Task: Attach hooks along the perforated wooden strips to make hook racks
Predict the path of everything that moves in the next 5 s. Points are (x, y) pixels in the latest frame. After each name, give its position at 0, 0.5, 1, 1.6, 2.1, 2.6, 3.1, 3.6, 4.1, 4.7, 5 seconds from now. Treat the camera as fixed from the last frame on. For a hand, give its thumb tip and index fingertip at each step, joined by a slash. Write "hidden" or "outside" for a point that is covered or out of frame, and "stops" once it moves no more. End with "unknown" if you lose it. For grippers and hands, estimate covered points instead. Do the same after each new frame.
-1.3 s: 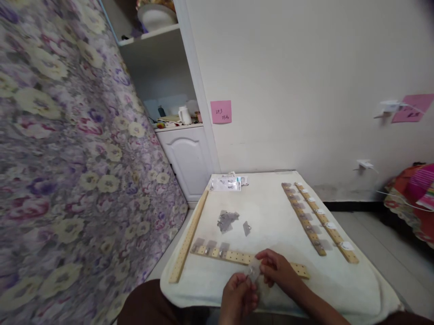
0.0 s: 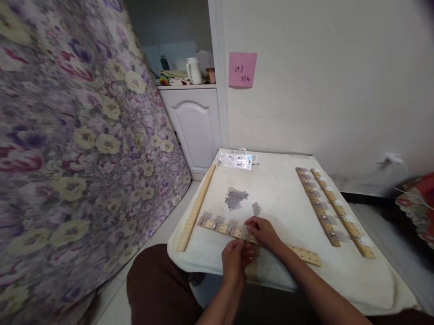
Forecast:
right hand: (252, 228)/(247, 226) (252, 228)/(248, 225) (252, 227)/(248, 225) (252, 228)/(249, 224) (249, 230)/(249, 224) (248, 231)/(249, 225) (248, 233)/(249, 225) (247, 232)/(248, 225) (249, 230)/(248, 225) (263, 214)/(261, 214) (261, 211)/(262, 215)

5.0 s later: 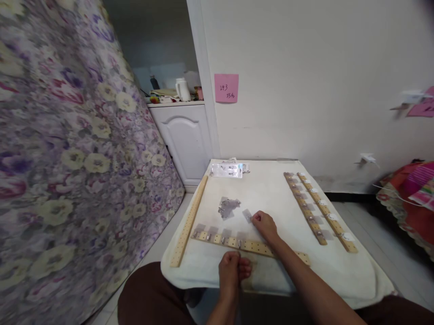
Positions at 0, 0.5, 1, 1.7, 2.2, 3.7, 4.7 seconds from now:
clear adhesive hook: (248, 216) (265, 238) (267, 250) (270, 261) (267, 262) (259, 249) (257, 243)
left hand: (240, 250)/(238, 257) (258, 249)/(262, 252) (261, 249)/(263, 255) (268, 253)/(265, 262) (263, 251)/(263, 264) (263, 255)/(260, 261) (258, 252)/(258, 256)
right hand: (254, 219)/(255, 222) (274, 244)/(272, 247) (277, 258)/(270, 260) (274, 256)/(276, 256) (274, 256)/(275, 256) (265, 243)/(260, 239) (262, 239)/(256, 236)

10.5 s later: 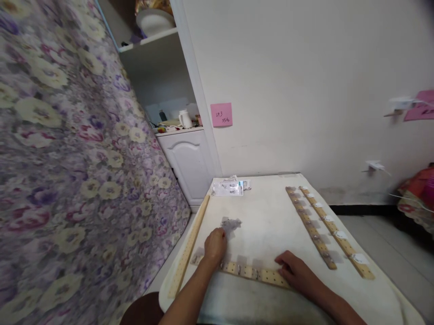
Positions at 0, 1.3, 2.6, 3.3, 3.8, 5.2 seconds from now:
clear adhesive hook: (224, 232) (287, 275) (281, 274) stops
left hand: (223, 236)/(226, 238) (272, 270)/(273, 274) (276, 282)/(278, 286) stops

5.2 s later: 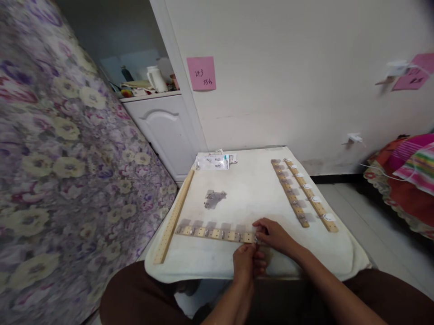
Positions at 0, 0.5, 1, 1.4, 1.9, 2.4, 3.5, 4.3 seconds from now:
clear adhesive hook: hidden hidden hidden hidden hidden hidden (212, 199) (249, 205)
left hand: (256, 242)/(257, 247) (256, 242)/(257, 248) (256, 243)/(258, 247) (256, 243)/(258, 247) (256, 243)/(258, 248) (262, 247)/(264, 260) (213, 204)/(215, 203) (248, 202)/(250, 205)
right hand: (260, 236)/(254, 227) (260, 236)/(254, 227) (260, 237)/(255, 227) (259, 238)/(254, 226) (259, 234)/(253, 225) (277, 209)/(270, 208) (269, 218)/(265, 216) (269, 212)/(262, 213)

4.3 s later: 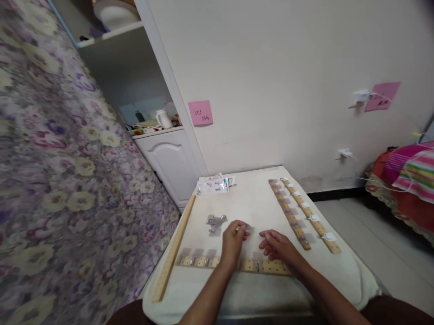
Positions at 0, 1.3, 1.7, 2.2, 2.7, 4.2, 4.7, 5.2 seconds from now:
clear adhesive hook: (247, 229) (269, 254) (270, 257) (276, 258) (279, 264) stops
left hand: (245, 226)/(248, 228) (262, 252)/(265, 257) (266, 250)/(266, 257) (274, 264)/(275, 278) (283, 275)/(283, 280) (281, 270)/(282, 277) stops
right hand: (266, 235)/(261, 237) (269, 241)/(267, 240) (270, 251)/(272, 251) (275, 249)/(275, 248) (278, 256)/(275, 255) (278, 249)/(275, 254) (279, 261)/(275, 253) (280, 263)/(276, 253)

